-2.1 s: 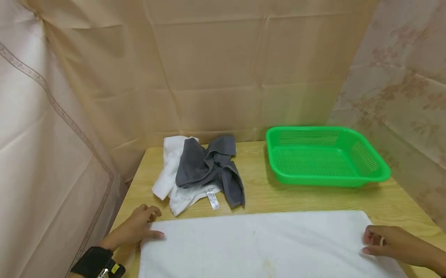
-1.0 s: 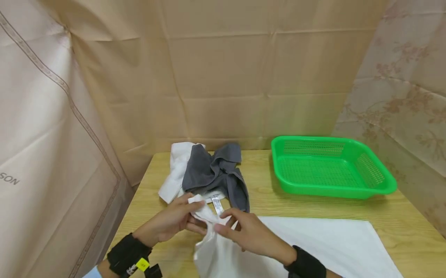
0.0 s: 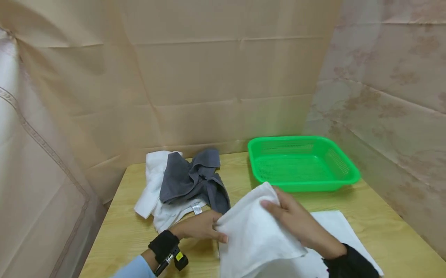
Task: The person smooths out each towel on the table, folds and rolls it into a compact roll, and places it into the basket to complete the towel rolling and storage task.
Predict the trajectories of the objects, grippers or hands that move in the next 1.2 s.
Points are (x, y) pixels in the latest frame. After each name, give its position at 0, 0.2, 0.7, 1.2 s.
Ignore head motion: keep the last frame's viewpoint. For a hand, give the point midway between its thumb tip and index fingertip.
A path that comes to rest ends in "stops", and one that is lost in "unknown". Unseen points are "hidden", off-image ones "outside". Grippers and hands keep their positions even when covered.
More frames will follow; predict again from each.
white towel: (268, 236) (287, 239) (292, 247) (286, 246)
left hand: (231, 232) (234, 240) (242, 234) (232, 240)
right hand: (261, 194) (300, 201) (326, 210) (314, 200)

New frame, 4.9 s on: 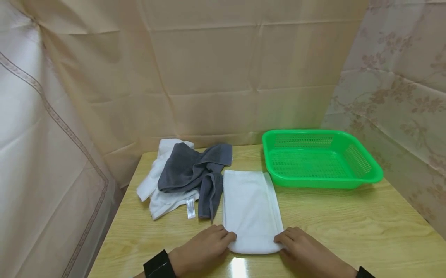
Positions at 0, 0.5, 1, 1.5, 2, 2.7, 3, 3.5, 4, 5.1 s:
left hand: (231, 244) (233, 237) (234, 244) (234, 235) (237, 238) (235, 231) (234, 228) (234, 234) (234, 226) (233, 226)
right hand: (280, 247) (279, 236) (277, 245) (279, 240) (279, 230) (277, 235) (277, 228) (274, 233) (273, 228) (274, 228)

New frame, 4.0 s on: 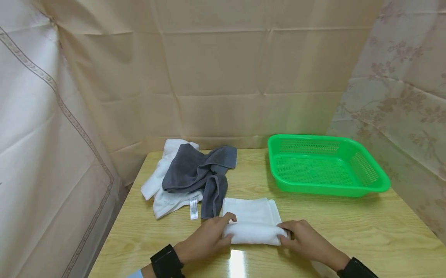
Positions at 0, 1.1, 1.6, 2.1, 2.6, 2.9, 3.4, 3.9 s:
white towel: (253, 223) (252, 222) (253, 224) (255, 220) (254, 218) (254, 217) (250, 217) (247, 212)
left hand: (236, 229) (235, 229) (236, 225) (240, 220) (240, 218) (241, 221) (242, 219) (236, 213)
right hand: (276, 233) (276, 233) (275, 226) (274, 215) (272, 222) (271, 217) (261, 210) (253, 214)

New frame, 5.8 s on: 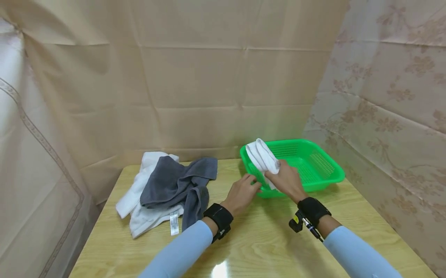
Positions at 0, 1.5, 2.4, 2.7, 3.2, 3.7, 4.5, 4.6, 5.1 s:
white towel: (263, 160) (252, 156) (257, 156) (258, 156) (260, 156) stops
right hand: (273, 167) (261, 162) (266, 162) (268, 162) (269, 163) (271, 163) (272, 166) stops

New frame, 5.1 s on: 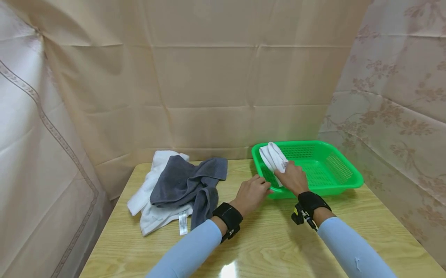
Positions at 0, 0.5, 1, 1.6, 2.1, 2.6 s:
right hand: (283, 170) (283, 172) (282, 175) (281, 177) (277, 178) (276, 179)

